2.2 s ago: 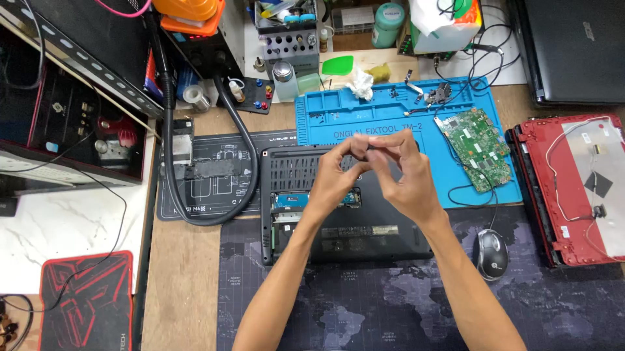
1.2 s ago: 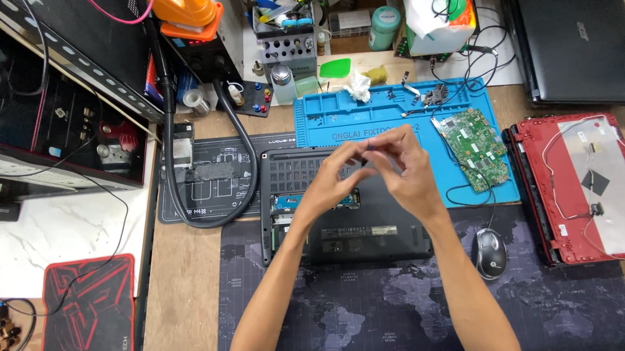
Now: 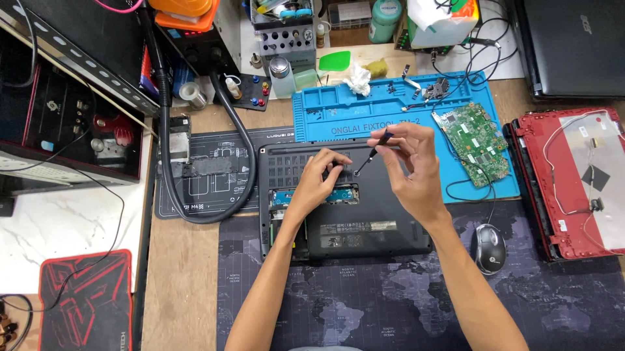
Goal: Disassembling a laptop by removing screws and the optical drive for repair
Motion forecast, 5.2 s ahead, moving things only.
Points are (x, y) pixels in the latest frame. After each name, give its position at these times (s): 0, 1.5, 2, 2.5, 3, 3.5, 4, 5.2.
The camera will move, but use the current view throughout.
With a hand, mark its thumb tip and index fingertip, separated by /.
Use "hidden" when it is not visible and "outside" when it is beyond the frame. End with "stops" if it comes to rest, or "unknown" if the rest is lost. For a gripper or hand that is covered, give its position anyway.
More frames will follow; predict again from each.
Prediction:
black laptop: (346, 203) (346, 203) (346, 203) (346, 203) (346, 203) (346, 203) (343, 199) (326, 177)
small black screwdriver: (373, 152) (269, 71) (243, 44) (242, 47) hidden hidden hidden hidden
long black pry tool: hidden hidden hidden hidden hidden hidden (363, 262) (410, 225)
left hand: (342, 166)/(351, 163) (302, 147)/(295, 138) (298, 146)/(292, 141) (296, 146)/(291, 140) (297, 147)/(291, 141) (297, 148)/(292, 140) (325, 149)/(320, 136) (248, 165)/(247, 181)
right hand: (383, 148)/(392, 128) (272, 78)/(279, 80) (251, 57)/(251, 53) (248, 53)/(247, 48) (285, 58)/(257, 42) (278, 43)/(269, 15) (348, 269)/(354, 277) (385, 220)/(383, 212)

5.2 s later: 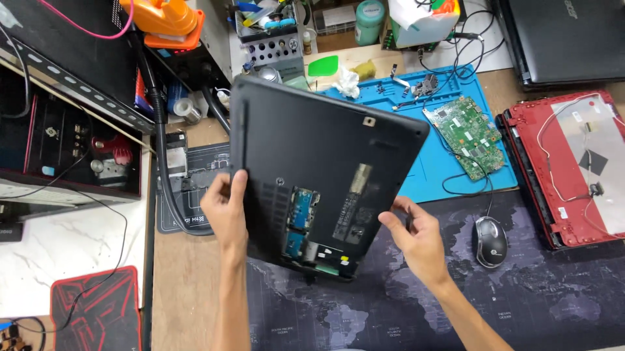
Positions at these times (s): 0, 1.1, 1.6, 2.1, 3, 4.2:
black laptop: (322, 180) (319, 191) (326, 187) (337, 190) (341, 212) (344, 212)
long black pry tool: (408, 220) hidden hidden hidden hidden (349, 213)
left hand: (244, 174)/(244, 189) (256, 208)/(254, 232) (265, 219)/(265, 238) (270, 228)/(272, 239) (309, 251)/(308, 264) (288, 153)/(278, 159)
right hand: (382, 218)/(381, 210) (404, 198)/(400, 182) (410, 189)/(406, 173) (410, 180)/(405, 168) (352, 154)/(358, 148) (352, 220)/(349, 212)

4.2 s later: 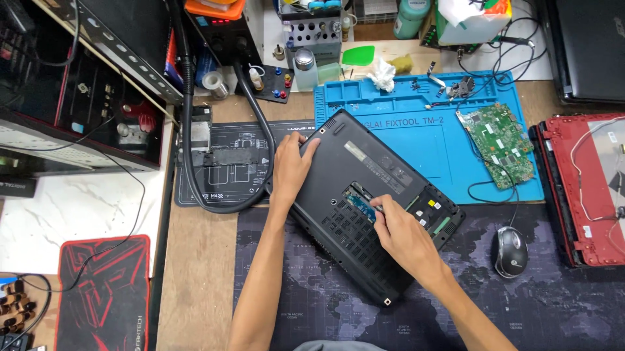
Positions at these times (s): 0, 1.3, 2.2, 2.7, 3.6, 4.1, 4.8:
black laptop: (366, 207) (365, 205) (365, 203) (366, 205) (363, 226) stops
long black pry tool: (375, 208) (360, 197) (355, 197) (374, 215) (349, 126) (352, 122) (350, 121)
silver optical drive: hidden hidden (306, 135) (304, 139) (286, 177) (275, 190) (226, 155)
left hand: (318, 140)/(305, 145) (317, 140)/(307, 147) (315, 141)/(307, 147) (299, 133)/(296, 145) (301, 166)/(291, 166) (277, 166)/(272, 165) (189, 146)/(190, 149)
right hand: (377, 215)/(375, 207) (364, 208)/(365, 211) (361, 205)/(362, 205) (375, 225)/(378, 215) (337, 143)/(359, 150) (336, 137)/(362, 150) (335, 136)/(360, 149)

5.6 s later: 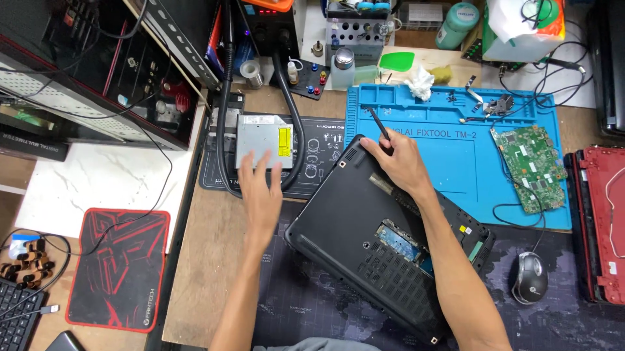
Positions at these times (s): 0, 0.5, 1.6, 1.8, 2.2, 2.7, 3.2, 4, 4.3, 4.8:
black laptop: (387, 237) (395, 227) (372, 190) (400, 174) (431, 163) (400, 150) (410, 147) (411, 160) stops
long black pry tool: (381, 128) (436, 114) (507, 198) (524, 202) (511, 198) (488, 189) (561, 190) outside outside outside
left hand: (278, 167)/(270, 154) (385, 294)/(374, 267) (351, 164)/(336, 150) (400, 170)/(388, 145) (438, 165)/(448, 141) (406, 152)/(415, 129) (435, 165)/(431, 131) (458, 174)/(434, 147) (456, 174)/(432, 150) (460, 170)/(434, 146)
right hand: (364, 142)/(388, 155) (401, 125)/(430, 135) (465, 202)/(493, 213) (475, 204)/(506, 217) (462, 189)/(491, 206) (455, 185)/(474, 200) (546, 192)/(547, 172) outside outside (612, 161)/(614, 155)

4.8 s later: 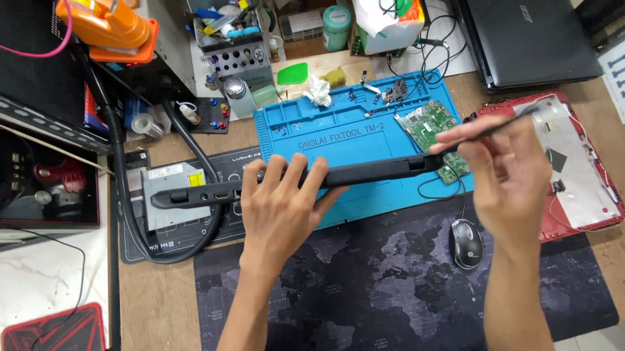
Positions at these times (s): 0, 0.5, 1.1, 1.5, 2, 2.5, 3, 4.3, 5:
black laptop: (298, 183) (298, 194) (294, 189) (298, 192) (302, 191) (305, 194) (304, 189) (302, 176) (312, 147)
long black pry tool: (488, 131) (461, 149) (443, 114) (361, 136) (319, 137) (214, 146) (188, 133) (338, 130) (504, 102)
left hand: (349, 181)/(317, 166) (348, 190)/(319, 177) (347, 185)/(314, 171) (339, 191)/(309, 158) (254, 203)/(191, 171) (251, 206)/(160, 182) (244, 203)/(165, 179) (247, 187)/(280, 160) (316, 145)/(312, 124)
right hand: (462, 140)/(463, 133) (423, 162)/(424, 157) (401, 144)/(418, 134) (328, 168)/(334, 157) (290, 174)/(299, 159) (195, 187)/(203, 168) (175, 180)/(177, 160) (279, 150)/(300, 137) (468, 106)/(472, 104)

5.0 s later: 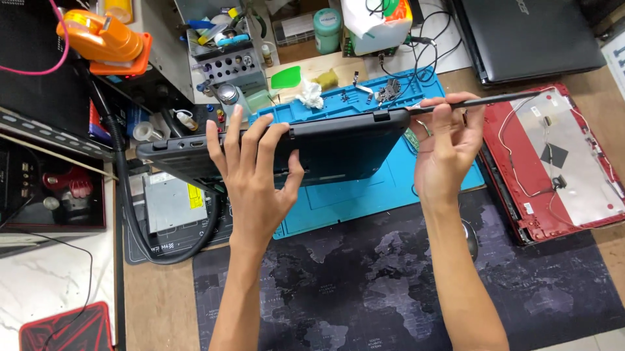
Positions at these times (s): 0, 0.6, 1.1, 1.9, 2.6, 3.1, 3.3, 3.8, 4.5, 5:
black laptop: (288, 151) (287, 151) (287, 150) (288, 149) (288, 152) (283, 157) (281, 158) (291, 153) (302, 153) (293, 163)
long black pry tool: (478, 101) (467, 95) (424, 147) (418, 147) (403, 152) (464, 138) (401, 140) (369, 114) (373, 110) (394, 126)
left hand: (293, 149)/(287, 129) (292, 145)/(286, 125) (297, 139)/(285, 122) (305, 137)/(286, 122) (307, 142)/(288, 127) (308, 148)/(289, 132) (307, 152)/(290, 134) (307, 148)/(289, 128) (292, 164)/(265, 137) (210, 190)/(194, 176)
right hand: (443, 107)/(449, 104) (437, 106)/(441, 103) (404, 152)/(407, 151) (397, 154)/(401, 154) (385, 164)/(386, 163) (416, 148)/(433, 154) (370, 150)/(403, 158) (369, 149)/(392, 128) (379, 153)/(407, 135) (375, 157)/(416, 150)

